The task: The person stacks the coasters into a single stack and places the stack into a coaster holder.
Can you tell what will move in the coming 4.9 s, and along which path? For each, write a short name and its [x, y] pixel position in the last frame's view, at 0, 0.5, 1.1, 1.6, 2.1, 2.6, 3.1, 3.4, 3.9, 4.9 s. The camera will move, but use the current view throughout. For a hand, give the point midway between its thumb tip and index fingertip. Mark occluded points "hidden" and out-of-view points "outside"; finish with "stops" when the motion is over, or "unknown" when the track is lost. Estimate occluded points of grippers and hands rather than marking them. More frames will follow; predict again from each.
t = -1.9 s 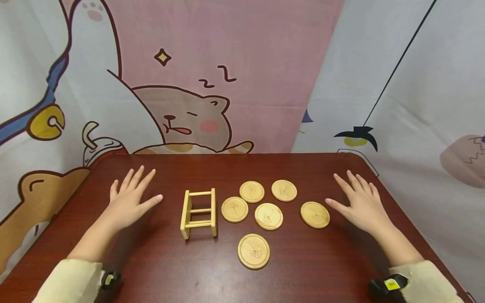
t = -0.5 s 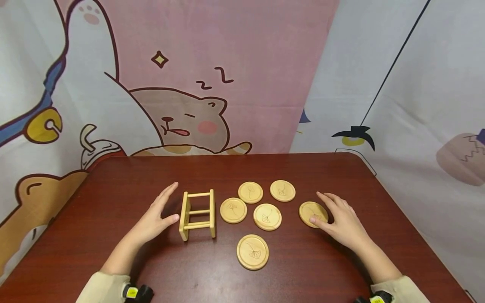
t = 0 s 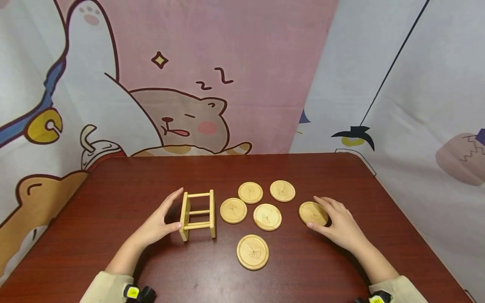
round wooden coaster: [313, 214] [313, 213] [313, 213] [313, 213] [313, 213] [312, 213] [305, 217] [298, 220] [287, 226] [266, 239]
right hand: [317, 211] [315, 215] [315, 215] [314, 215] [315, 214] [314, 214] [307, 218] [300, 223] [289, 229] [268, 242]

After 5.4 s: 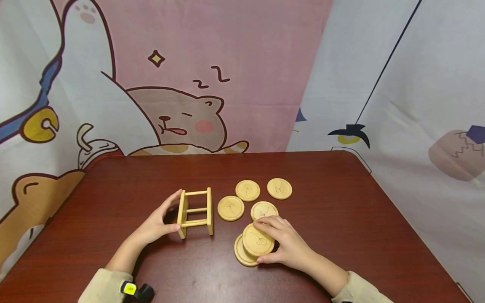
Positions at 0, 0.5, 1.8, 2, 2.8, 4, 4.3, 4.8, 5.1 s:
round wooden coaster: [258, 239] [252, 246] stops
right hand: [260, 244] [253, 250] [253, 252] [255, 248] [264, 230] [271, 216] stops

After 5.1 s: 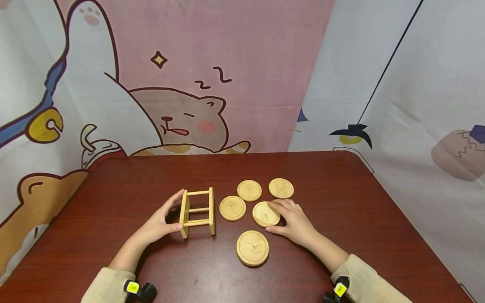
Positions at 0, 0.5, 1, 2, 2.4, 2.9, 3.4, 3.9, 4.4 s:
round wooden coaster: [266, 214] [267, 213] [268, 212] [265, 221] [261, 229] [258, 237] [255, 242] stops
right hand: [272, 217] [273, 216] [274, 215] [271, 224] [267, 233] [264, 241] [263, 247] [261, 249] [260, 250]

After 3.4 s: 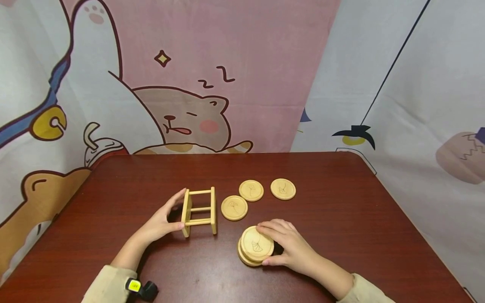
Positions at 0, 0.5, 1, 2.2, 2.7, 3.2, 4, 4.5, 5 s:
right hand: [264, 247] [262, 249] [262, 251] [268, 232] [277, 214] [284, 202] [288, 190] stops

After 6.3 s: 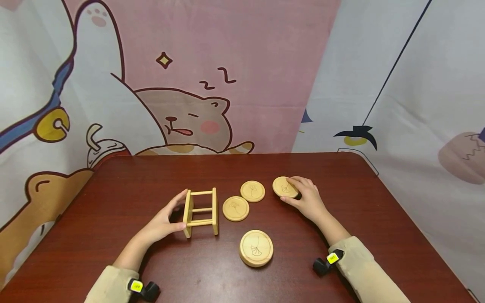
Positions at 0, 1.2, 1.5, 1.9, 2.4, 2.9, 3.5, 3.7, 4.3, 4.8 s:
round wooden coaster: [286, 188] [276, 204] [274, 209] [272, 214] [270, 220] [267, 228] [262, 239] [261, 241] [258, 245] [258, 246]
right hand: [289, 189] [279, 208] [278, 213] [276, 217] [273, 223] [270, 231] [266, 243] [265, 245] [262, 250] [261, 251]

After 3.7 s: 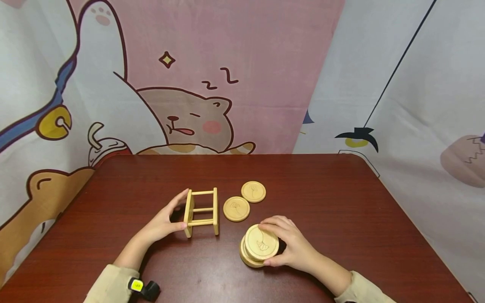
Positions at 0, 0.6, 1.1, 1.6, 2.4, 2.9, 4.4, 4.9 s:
right hand: [266, 246] [263, 250] [262, 251] [264, 247] [277, 215] [273, 202] [262, 191] [261, 192]

